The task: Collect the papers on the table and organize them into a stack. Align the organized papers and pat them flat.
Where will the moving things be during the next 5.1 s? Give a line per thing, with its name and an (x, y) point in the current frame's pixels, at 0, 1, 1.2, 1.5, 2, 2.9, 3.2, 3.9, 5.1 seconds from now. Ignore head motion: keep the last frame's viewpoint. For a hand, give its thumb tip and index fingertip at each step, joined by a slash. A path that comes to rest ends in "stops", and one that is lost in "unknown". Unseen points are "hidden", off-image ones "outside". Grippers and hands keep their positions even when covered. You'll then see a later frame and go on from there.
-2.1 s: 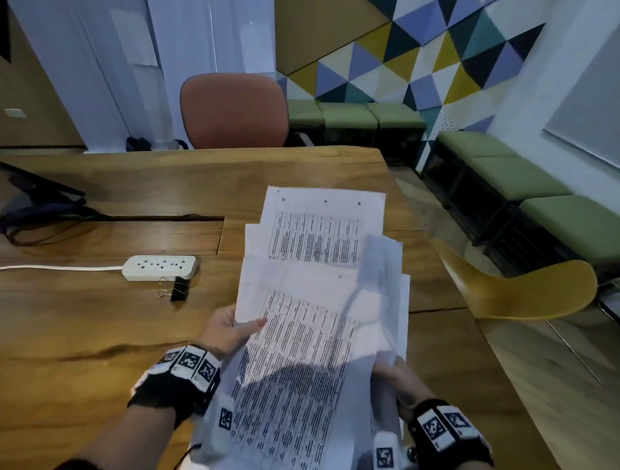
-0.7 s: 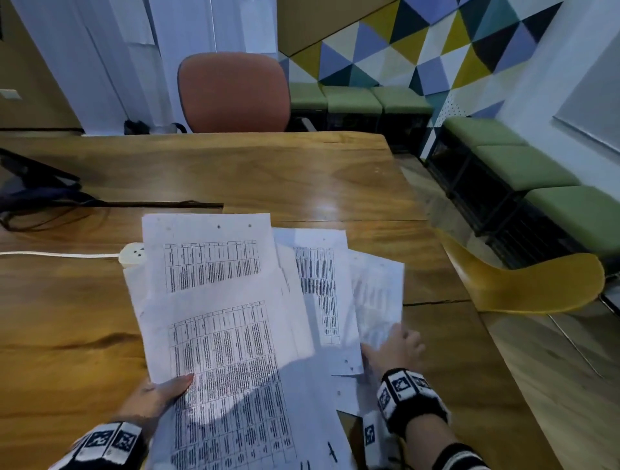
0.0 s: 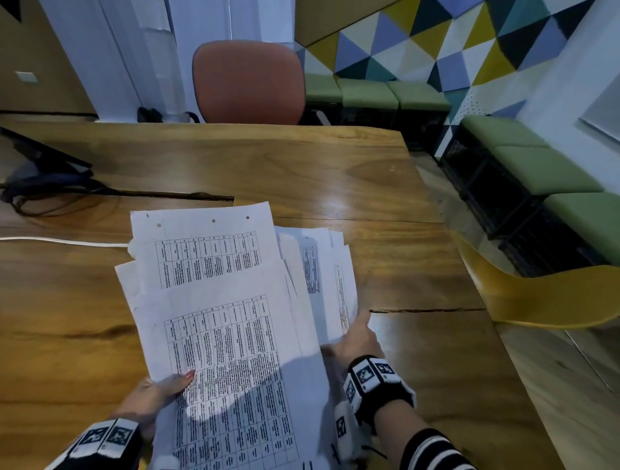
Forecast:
stack of printed papers: (228, 349) (232, 353) (238, 356) (246, 356) (260, 356) (292, 324) (320, 234) (351, 234) (362, 251)
smaller bunch of printed sheets: (325, 291) (333, 295) (347, 308) (362, 300) (423, 170) hidden hidden hidden hidden
left hand: (190, 379)/(193, 383) (197, 372)/(201, 381) (200, 378)/(202, 386) (208, 367)/(213, 378) (228, 352)/(220, 357) (260, 334)/(251, 352) (272, 271)/(267, 266) (294, 272)/(284, 240) (304, 261)/(253, 192)
right hand: (320, 347)/(355, 316) (355, 331)/(359, 326) (350, 348)/(369, 330) (396, 333)/(396, 324) (449, 244)/(450, 238) (333, 336)/(359, 313) (369, 271)/(371, 267) (390, 278)/(417, 244) (423, 255)/(582, 224)

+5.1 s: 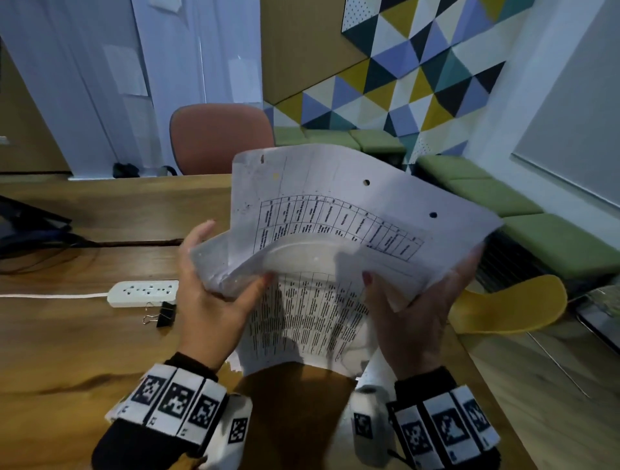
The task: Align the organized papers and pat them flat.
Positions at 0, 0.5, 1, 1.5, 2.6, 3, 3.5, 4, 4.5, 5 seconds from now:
stack of printed papers: (320, 271) (288, 292) (307, 306) (314, 306) (304, 297) (303, 294) (304, 298) (311, 301) (306, 317) (302, 316)
left hand: (274, 283)/(229, 231) (271, 295)/(263, 273) (272, 292)/(261, 269) (280, 321)/(267, 298) (274, 277)/(251, 215) (275, 285)/(263, 212) (263, 277)/(245, 213) (274, 276)/(271, 256) (271, 308)/(259, 282) (255, 288)/(245, 232)
right hand: (367, 270)/(473, 236) (311, 248)/(320, 201) (350, 289)/(401, 223) (342, 317)/(353, 302) (351, 280)/(399, 223) (359, 280)/(369, 236) (368, 279)/(383, 236) (355, 299)/(358, 289) (345, 318)/(352, 300) (362, 295)/(385, 248)

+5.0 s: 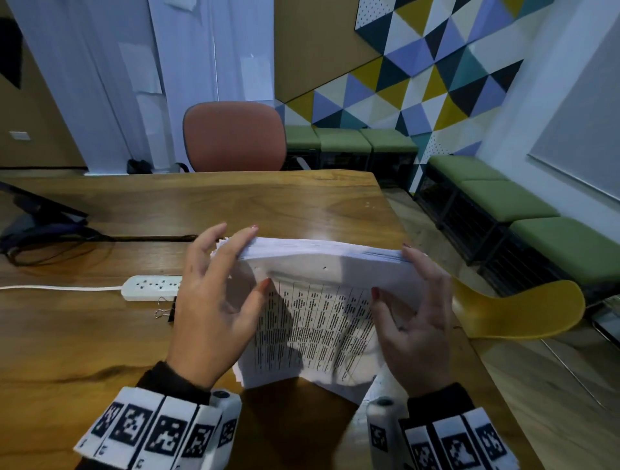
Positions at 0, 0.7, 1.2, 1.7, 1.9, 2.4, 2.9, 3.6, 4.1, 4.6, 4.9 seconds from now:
stack of printed papers: (315, 315) (318, 303) (307, 297) (301, 284) (311, 323) (309, 339) (307, 345) (303, 343) (305, 341) (301, 345) (303, 347)
left hand: (268, 285)/(259, 230) (279, 312)/(280, 304) (264, 309)/(268, 302) (224, 300)/(229, 281) (222, 323)/(224, 299) (250, 351)/(235, 333) (196, 296)/(203, 296) (206, 296)/(204, 298) (194, 305)/(206, 294) (238, 355)/(222, 327) (231, 352)/(221, 333)
right hand: (375, 295)/(401, 248) (354, 317)/(357, 311) (352, 320)/(379, 290) (392, 321)/(392, 300) (385, 330)/(393, 314) (368, 361)/(382, 344) (410, 308)/(419, 311) (404, 314)/(409, 318) (402, 324)/(401, 316) (376, 362)/(376, 338) (367, 359)/(376, 348)

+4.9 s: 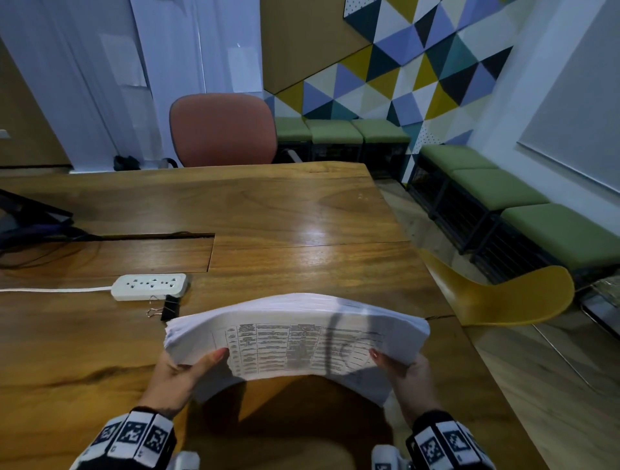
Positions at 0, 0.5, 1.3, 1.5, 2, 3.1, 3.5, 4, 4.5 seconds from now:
stack of printed papers: (298, 341) (286, 339) (298, 327) (298, 334) (296, 340) (303, 313) (301, 313) (299, 316) (297, 311)
left hand: (225, 350)/(214, 331) (225, 352)/(226, 345) (225, 341)/(217, 320) (225, 350)/(216, 337) (241, 347)/(241, 340) (273, 318)/(266, 302) (260, 313)/(230, 261) (255, 299)/(247, 241) (259, 342)/(261, 305)
right hand: (362, 351)/(372, 340) (349, 313)/(382, 260) (382, 325)/(391, 311) (370, 339)/(377, 330) (368, 327)/(417, 301) (337, 322)/(338, 311) (347, 312)/(390, 264) (353, 290)/(361, 238) (330, 318)/(331, 306)

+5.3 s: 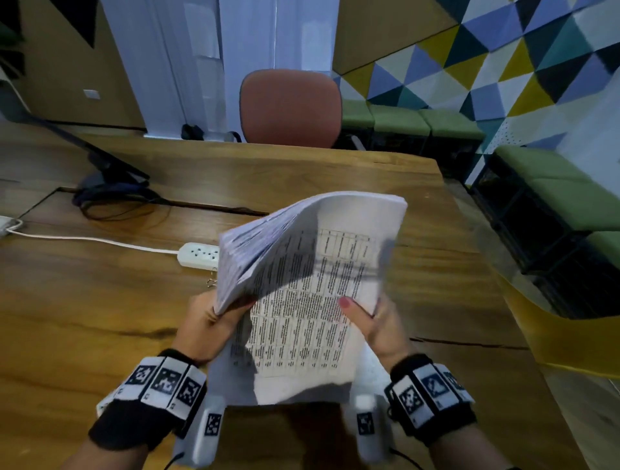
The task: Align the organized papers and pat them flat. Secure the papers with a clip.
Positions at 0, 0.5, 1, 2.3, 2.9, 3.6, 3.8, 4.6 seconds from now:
stack of printed papers: (300, 300) (168, 289) (223, 281) (308, 342) (327, 343) (337, 323) (343, 318) (359, 343)
black binder clip: (212, 282) hidden hidden (392, 259) (386, 244) (352, 222) (360, 209) (411, 242)
left hand: (253, 304)/(251, 299) (127, 290)/(129, 282) (182, 272)/(181, 275) (271, 317)/(249, 327) (298, 336)/(283, 328) (312, 295)/(306, 288) (309, 285)/(308, 283) (331, 317)/(330, 312)

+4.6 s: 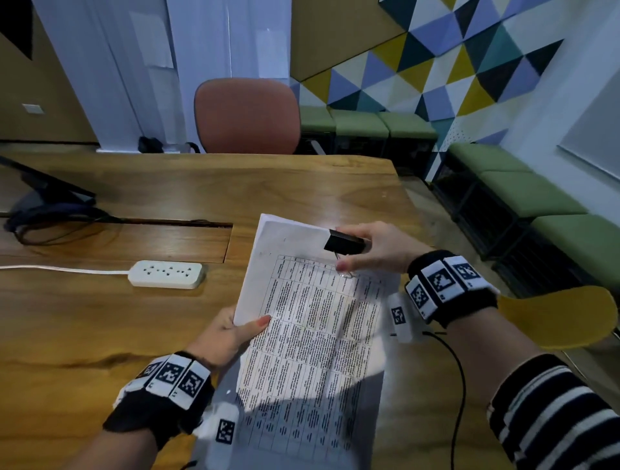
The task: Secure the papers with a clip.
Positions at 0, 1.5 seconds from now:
stack of printed papers: (310, 347) (296, 343)
black binder clip: (345, 243) (298, 267)
left hand: (277, 325)/(283, 319) (266, 325)/(254, 305)
right hand: (327, 272)/(326, 247) (344, 336)/(342, 327)

